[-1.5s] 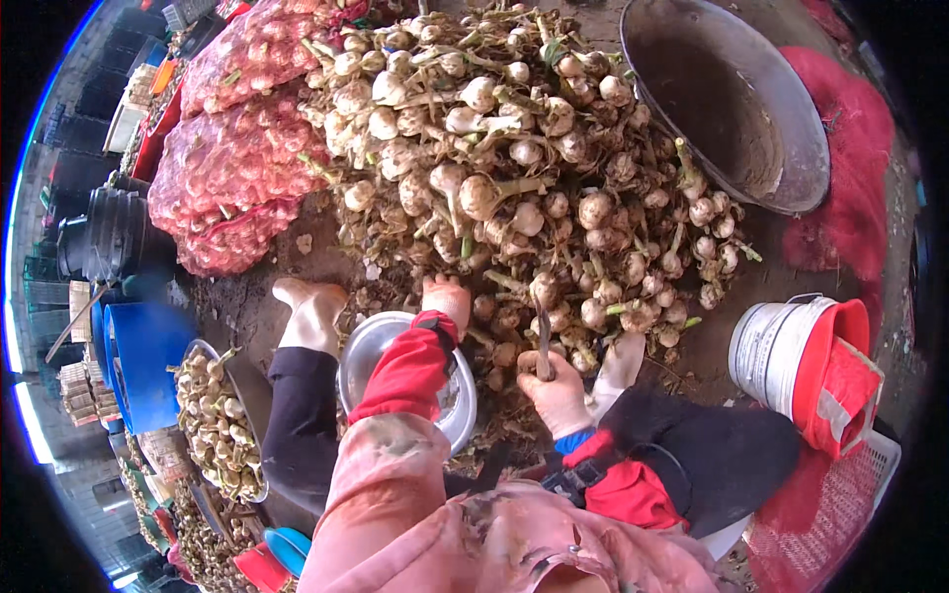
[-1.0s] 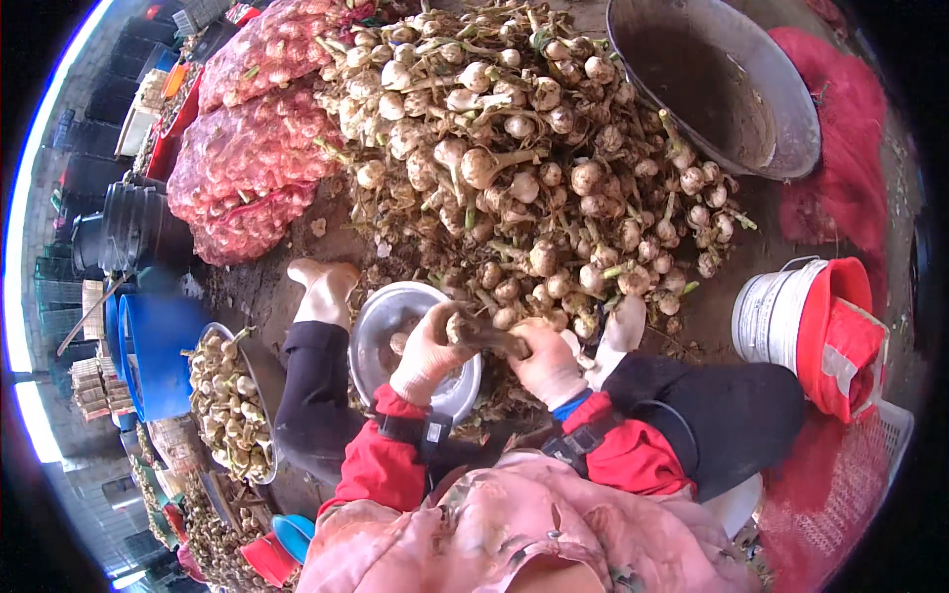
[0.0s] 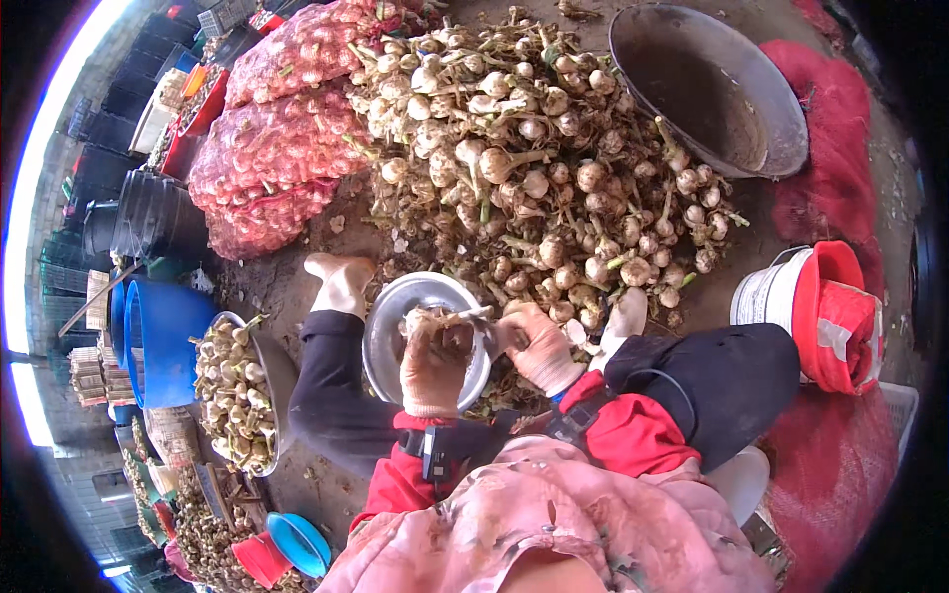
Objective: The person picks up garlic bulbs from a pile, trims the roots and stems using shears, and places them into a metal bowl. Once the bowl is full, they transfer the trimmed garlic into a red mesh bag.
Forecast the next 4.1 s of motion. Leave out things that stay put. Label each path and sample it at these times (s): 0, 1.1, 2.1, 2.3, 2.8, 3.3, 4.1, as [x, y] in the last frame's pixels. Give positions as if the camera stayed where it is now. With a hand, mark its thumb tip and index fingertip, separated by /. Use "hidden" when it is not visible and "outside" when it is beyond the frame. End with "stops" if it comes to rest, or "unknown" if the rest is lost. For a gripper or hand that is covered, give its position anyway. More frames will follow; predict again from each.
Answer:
wide-bladed trimming knife: [486, 329] [574, 287] [474, 360] [520, 289] [503, 293] [553, 296] hidden
garlic bulb with stem: hidden [505, 271] [450, 342] [446, 344] [488, 342] [515, 365] hidden
left hand: [417, 328]/[427, 312] [513, 282]/[503, 254] [478, 362]/[447, 317] [425, 332]/[463, 329] [449, 326]/[502, 326] [480, 334]/[534, 337] [521, 281]/[515, 254]
right hand: [504, 335]/[502, 323] [545, 312]/[547, 298] [499, 348]/[493, 339] [501, 343]/[499, 330] [494, 351]/[490, 321] [526, 363]/[518, 342] [849, 435]/[854, 402]

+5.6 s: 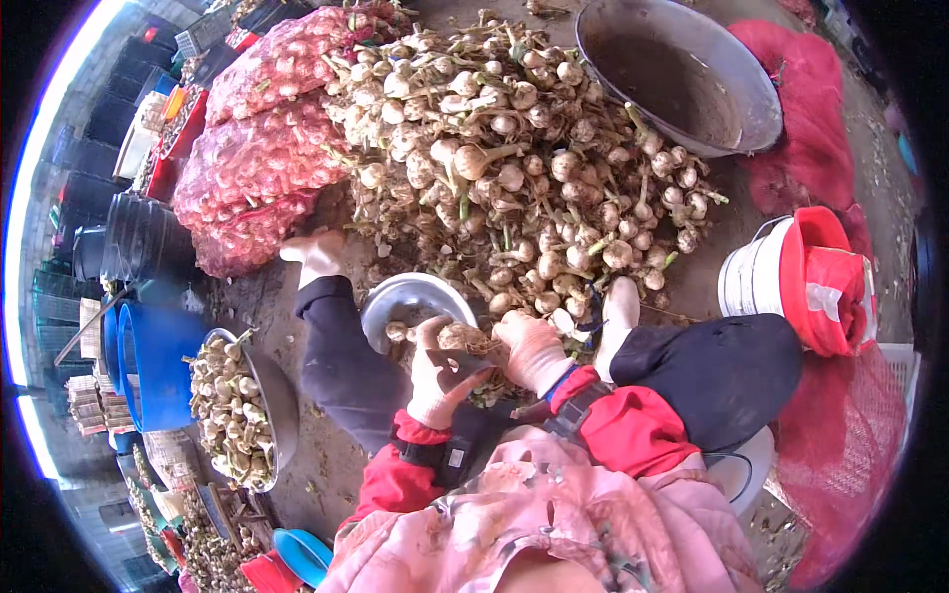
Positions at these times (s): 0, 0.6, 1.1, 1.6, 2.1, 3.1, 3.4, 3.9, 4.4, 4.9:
wide-bladed trimming knife: [472, 362] [478, 333] [474, 363] [485, 328] [551, 291] [608, 253] [471, 338] [469, 355] [488, 320] [548, 277]
garlic bulb with stem: [458, 339] [434, 347] [452, 346] [374, 334] [394, 333] hidden hidden hidden hidden hidden
garlic bulb with stem: hidden hidden hidden hidden hidden [501, 276] [463, 316] [460, 342] [387, 329] [397, 328]
left hand: [495, 367]/[453, 319] [464, 371]/[419, 313] [484, 373]/[446, 324] [344, 351]/[385, 312] [377, 333]/[410, 306] [510, 290]/[491, 259] [489, 343]/[456, 292] [480, 358]/[448, 322] [396, 337]/[402, 312] [394, 329]/[414, 309]
right hand: [503, 350]/[501, 338] [503, 328]/[500, 317] [488, 342]/[490, 335] [496, 327]/[494, 317] [535, 305]/[536, 302] [549, 280]/[553, 271] [501, 328]/[499, 323] [498, 350]/[495, 337] [497, 322]/[496, 310] [532, 312]/[533, 303]

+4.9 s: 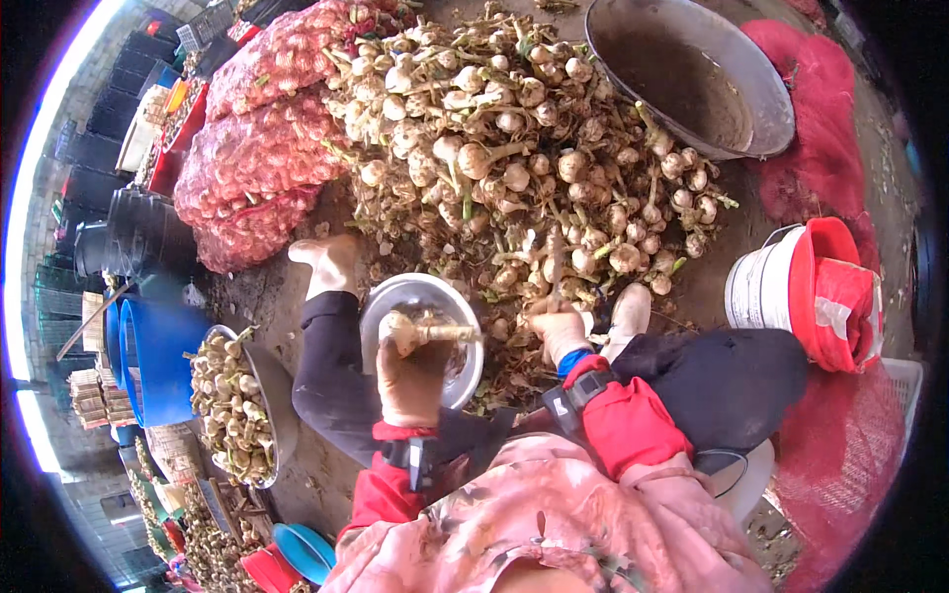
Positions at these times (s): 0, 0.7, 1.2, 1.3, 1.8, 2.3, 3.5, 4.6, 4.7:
wide-bladed trimming knife: [556, 279] [607, 274] [675, 270] [661, 265] [554, 306] [458, 376] [552, 300] [467, 347] [462, 353]
garlic bulb with stem: hidden hidden hidden hidden [465, 304] [461, 356] [418, 327] hidden hidden
left hand: [396, 334]/[416, 313] [513, 279]/[500, 273] [517, 276]/[510, 259] [534, 275]/[525, 260] [473, 304]/[467, 276] [488, 378]/[464, 329] [427, 327]/[434, 316] [493, 346]/[470, 302] [491, 349]/[468, 305]
right hand: [539, 315]/[540, 306] [557, 294]/[563, 283] [574, 279]/[581, 263] [581, 283]/[588, 269] [536, 311]/[536, 297] [499, 356]/[493, 348] [550, 318]/[552, 311] [501, 339]/[501, 332] [500, 341]/[499, 334]

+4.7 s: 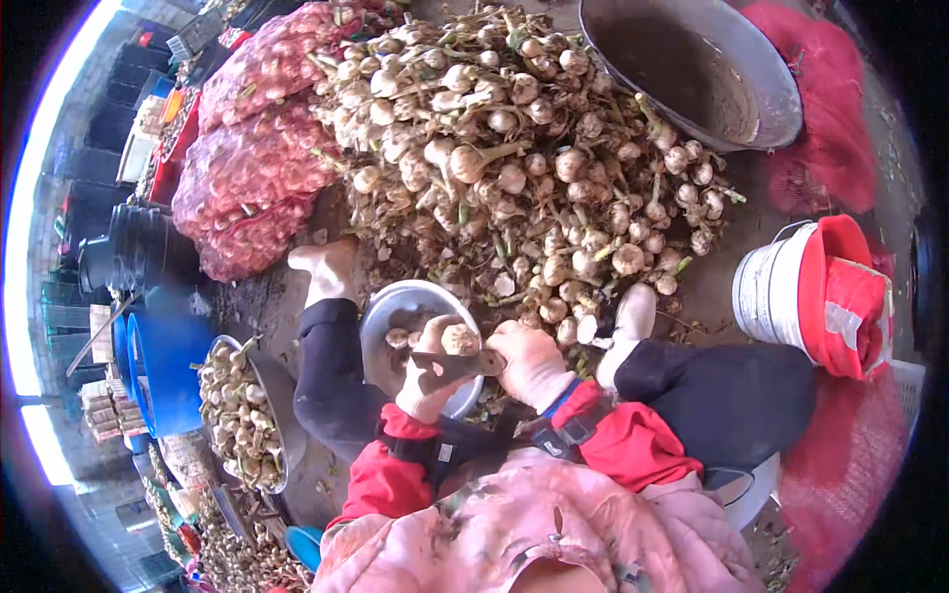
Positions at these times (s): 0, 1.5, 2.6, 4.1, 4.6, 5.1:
wide-bladed trimming knife: [457, 365] [578, 285] [465, 359] [558, 301] [556, 302] [522, 290]
left hand: [485, 361]/[460, 317] [454, 300]/[449, 283] [456, 359]/[435, 318] [411, 350]/[392, 330] [488, 226]/[497, 227] [484, 363]/[462, 325]
right hand: [494, 351]/[493, 344] [546, 312]/[549, 303] [491, 349]/[490, 342] [541, 317]/[542, 311] [540, 319]/[545, 313] [490, 335]/[482, 320]

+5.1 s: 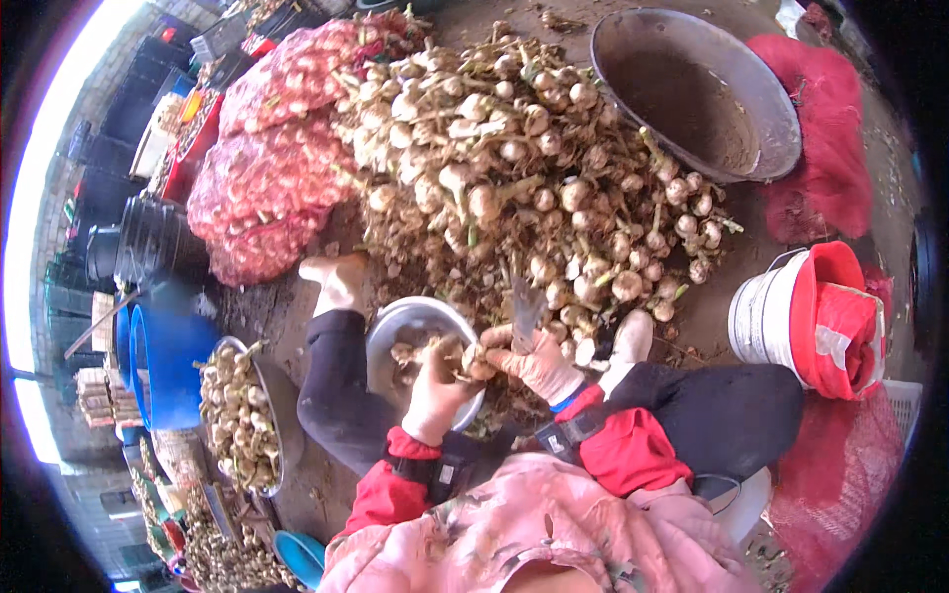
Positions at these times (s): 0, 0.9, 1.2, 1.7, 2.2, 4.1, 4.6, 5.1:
wide-bladed trimming knife: [525, 311] [463, 390] [545, 328] [545, 351] [573, 295] hidden hidden hidden
garlic bulb with stem: [477, 360] [461, 378] [432, 369] [431, 357] hidden hidden hidden hidden
red cloth bag with white trim: [847, 329] [847, 329] [847, 329] [847, 329] [847, 329] [789, 261] [838, 310] [812, 302]
left hand: [486, 378]/[467, 342] [484, 395]/[458, 357] [450, 374]/[432, 347] [422, 365]/[434, 342] [435, 375]/[424, 351] [809, 352]/[816, 348] [818, 357]/[846, 349] [614, 285]/[636, 260]
right hand: [493, 351]/[487, 338] [502, 374]/[496, 364] [536, 338]/[540, 325] [529, 356]/[531, 348] [580, 335]/[599, 307] [818, 231]/[820, 228] [879, 263]/[882, 250] [809, 326]/[808, 326]

